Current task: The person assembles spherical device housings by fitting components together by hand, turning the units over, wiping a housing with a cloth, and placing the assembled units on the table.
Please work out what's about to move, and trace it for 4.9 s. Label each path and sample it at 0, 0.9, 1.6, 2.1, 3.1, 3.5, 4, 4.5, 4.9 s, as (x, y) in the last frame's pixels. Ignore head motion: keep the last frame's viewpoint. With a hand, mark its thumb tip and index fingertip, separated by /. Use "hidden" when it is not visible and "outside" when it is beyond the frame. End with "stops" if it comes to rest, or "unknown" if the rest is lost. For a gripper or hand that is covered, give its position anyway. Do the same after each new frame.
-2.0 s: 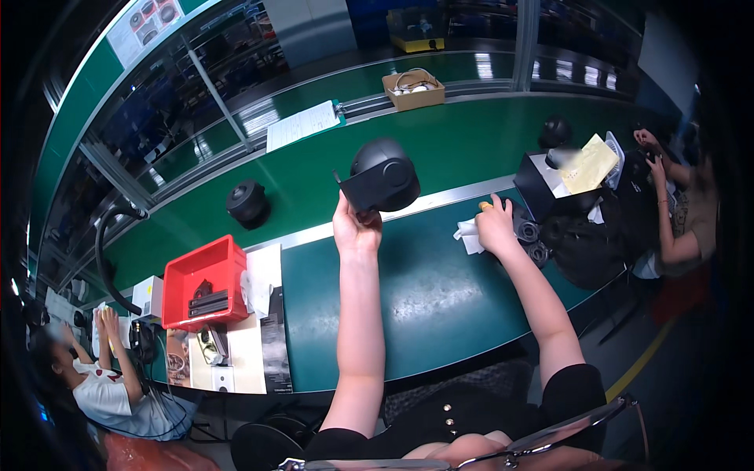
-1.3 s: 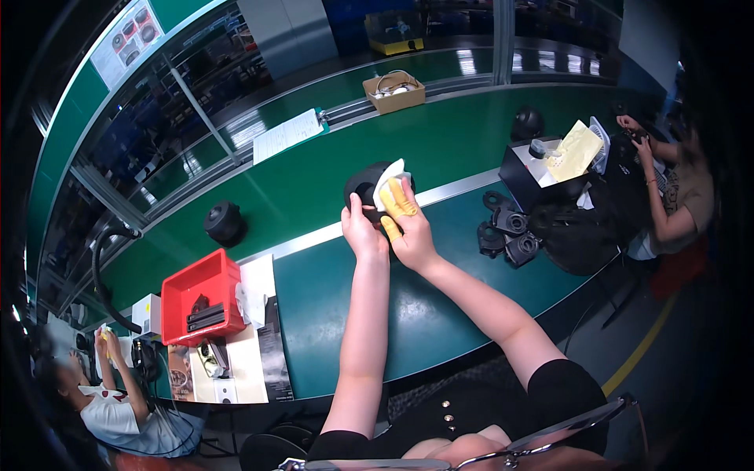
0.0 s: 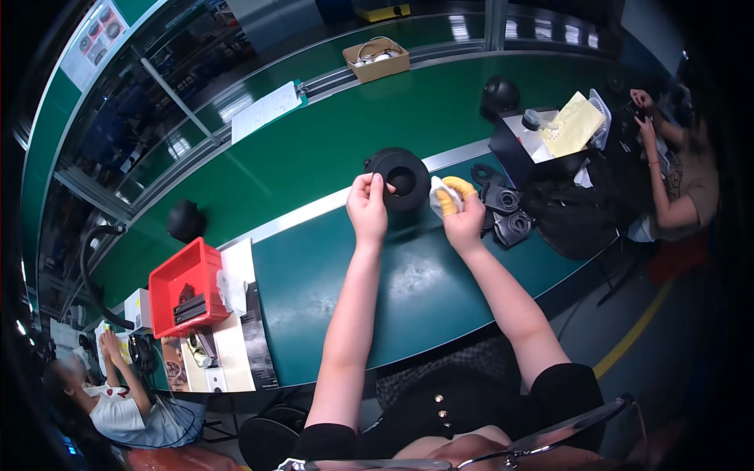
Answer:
black spherical device housing: (397, 179) (406, 185) (402, 187) (396, 180) (439, 172) (335, 131) (268, 129) stops
white wiping cloth: (441, 198) (421, 210) (421, 196) (469, 191) (472, 184) stops
black spherical device housing: (500, 97) (500, 97) (500, 97) (500, 97) (500, 97) (500, 97) (409, 132) (331, 170) (315, 150)
left hand: (378, 174)/(384, 178) (376, 187)/(382, 188) (379, 186)/(384, 187) (363, 180)/(373, 178) (428, 213)/(403, 184) (324, 186)/(323, 190) (316, 189)/(319, 192) (305, 177)/(317, 158) (284, 176)/(311, 161)
right hand: (442, 192)/(447, 182) (432, 221)/(426, 208) (427, 217)/(421, 206) (452, 190)/(455, 175) (421, 226)/(443, 177) (353, 162)/(354, 120) (372, 126)/(394, 90) (375, 161)/(368, 149) (372, 167)/(376, 159)

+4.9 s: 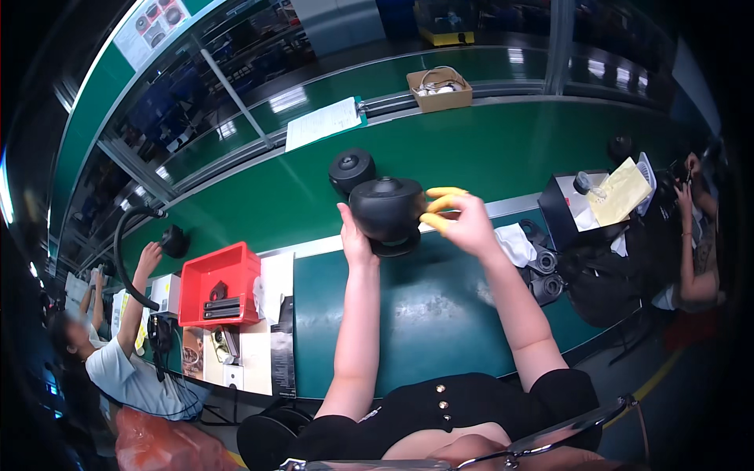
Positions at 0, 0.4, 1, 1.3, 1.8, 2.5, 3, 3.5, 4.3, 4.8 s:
black spherical device housing: (386, 212) (365, 202) (421, 204) (415, 197) (426, 208) (412, 230) (429, 211) (431, 210) (421, 235) (420, 236)
left hand: (340, 206)/(368, 194) (315, 216)/(338, 196) (385, 212)/(388, 183) (381, 207)/(390, 199) (443, 240)/(388, 178) (388, 218)/(384, 229) (447, 272)/(408, 236) (425, 249)/(416, 226) (429, 248)/(411, 195) (430, 248)/(410, 194)
right hand: (427, 215)/(432, 207) (485, 223)/(493, 209) (430, 221)/(433, 179) (455, 219)/(437, 173) (446, 233)/(432, 177) (434, 253)/(416, 200) (439, 253)/(446, 176) (435, 263)/(450, 176) (437, 264)/(428, 200) (435, 263)/(429, 202)

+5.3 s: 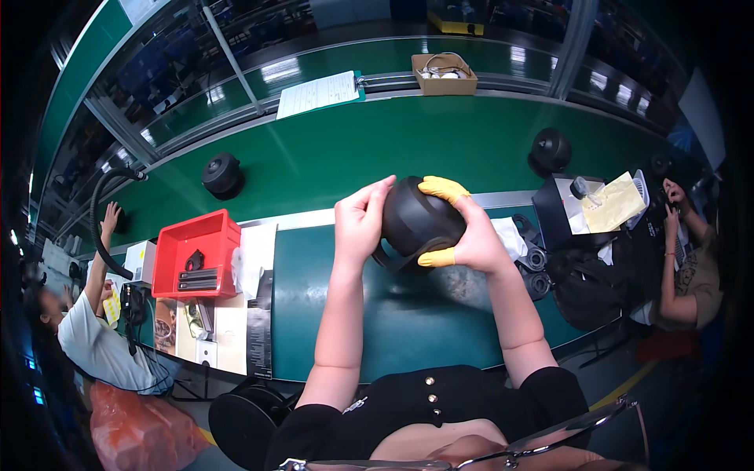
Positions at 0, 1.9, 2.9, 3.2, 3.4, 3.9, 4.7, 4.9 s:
black spherical device housing: (419, 220) (463, 196) (448, 191) (489, 177) (471, 184) (436, 196) (349, 157) (346, 159)
black spherical device housing: (549, 152) (549, 152) (549, 152) (549, 152) (549, 152) (549, 152) (443, 149) (437, 154)
left hand: (387, 187)/(393, 179) (400, 216)/(394, 161) (369, 226)/(386, 160) (408, 212)/(381, 156) (442, 215)/(390, 164) (362, 184)/(373, 165) (333, 154)/(320, 168) (333, 160)/(314, 166)
right hand: (424, 259)/(426, 193) (458, 213)/(465, 197) (455, 216)/(464, 180) (418, 234)/(453, 154) (407, 236)/(450, 166) (401, 236)/(445, 165) (424, 167)/(464, 139) (428, 165)/(460, 142)

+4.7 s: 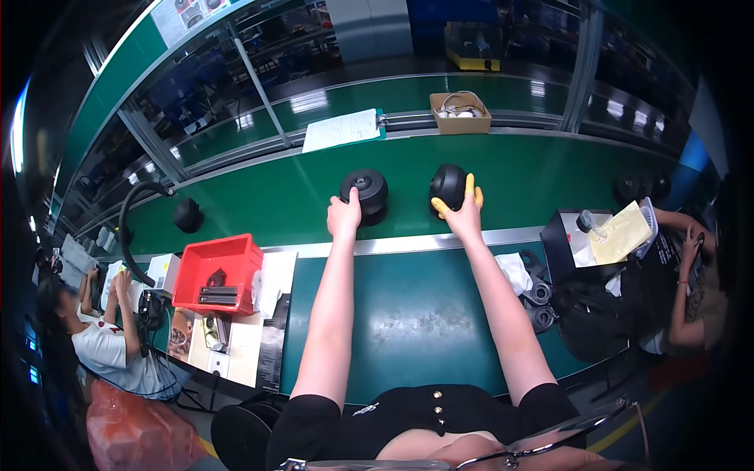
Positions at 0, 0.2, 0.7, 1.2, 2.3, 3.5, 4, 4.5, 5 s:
black spherical device housing: (364, 194) (360, 197) (248, 208) stops
black spherical device housing: (449, 188) (445, 192) (442, 223) (423, 213) (459, 210) (461, 226) (469, 208) (479, 205) (413, 185)
left hand: (352, 190)/(339, 203) (350, 196)/(333, 201) (403, 204)/(412, 198) (361, 199)/(391, 193) (428, 213)/(430, 196) (437, 236)/(427, 220) (421, 214)/(426, 208) (407, 202)/(417, 212) (384, 188)/(368, 182)
right hand: (435, 205)/(473, 177) (439, 203)/(469, 180) (478, 205)/(454, 210) (473, 232)/(480, 224) (483, 227)/(478, 188) (463, 266)/(445, 215) (462, 261)/(456, 204) (450, 259)/(466, 197) (495, 203)/(521, 178)

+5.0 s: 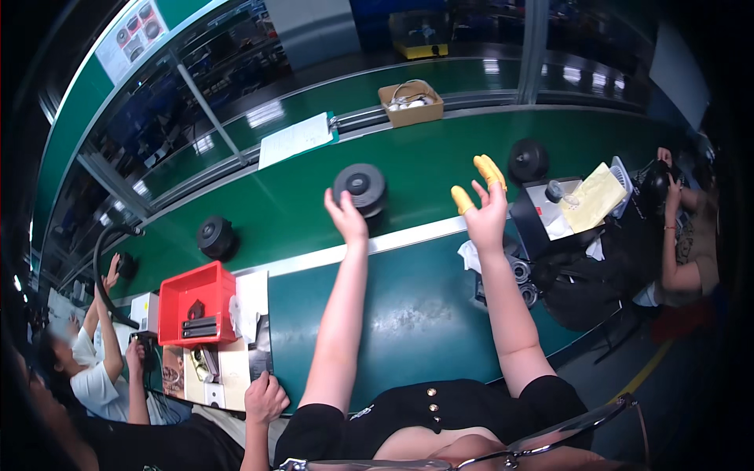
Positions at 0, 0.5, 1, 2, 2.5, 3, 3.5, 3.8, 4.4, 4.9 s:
black spherical device housing: (359, 191) (307, 197) stops
black spherical device housing: (528, 160) (510, 163) (384, 218) (373, 210) (404, 210) (399, 212) (419, 209) (413, 215) (398, 211) (395, 206)
left hand: (342, 193)/(326, 189) (363, 198)/(344, 182) (360, 204)/(366, 188) (325, 206)/(354, 191) (369, 201)/(391, 192) (406, 217)/(379, 187) (386, 204)/(381, 186) (409, 218)/(393, 187) (408, 237)/(398, 190) (403, 236)/(395, 189)
right hand: (455, 191)/(479, 161) (505, 152)/(516, 137) (427, 193)/(417, 183) (458, 233)/(469, 222) (415, 244)/(424, 183) (409, 245)/(425, 187) (445, 209)/(430, 183) (435, 229)/(423, 188) (446, 237)/(427, 185) (443, 237)/(427, 186)

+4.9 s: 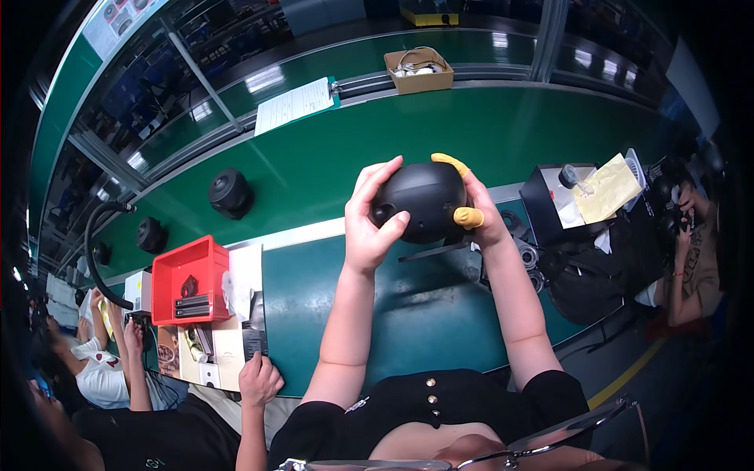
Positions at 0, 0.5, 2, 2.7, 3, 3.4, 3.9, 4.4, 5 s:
black spherical device housing: (418, 204) (420, 203) (419, 197) (427, 175) (422, 180) (406, 195) (409, 193) (413, 185) (390, 169)
left hand: (409, 217)/(402, 163) (409, 216)/(399, 161) (411, 200)/(383, 155) (364, 173)/(377, 163) (381, 181)/(386, 165) (360, 173)/(378, 198) (346, 171)/(375, 195) (401, 198)/(375, 201) (310, 172)/(321, 163)
right hand: (453, 220)/(436, 160) (452, 220)/(437, 159) (441, 211)/(450, 152) (454, 185)/(442, 154) (444, 197)/(440, 153) (421, 215)/(430, 163) (429, 214)/(434, 159) (419, 227)/(443, 172) (399, 197)/(403, 150)

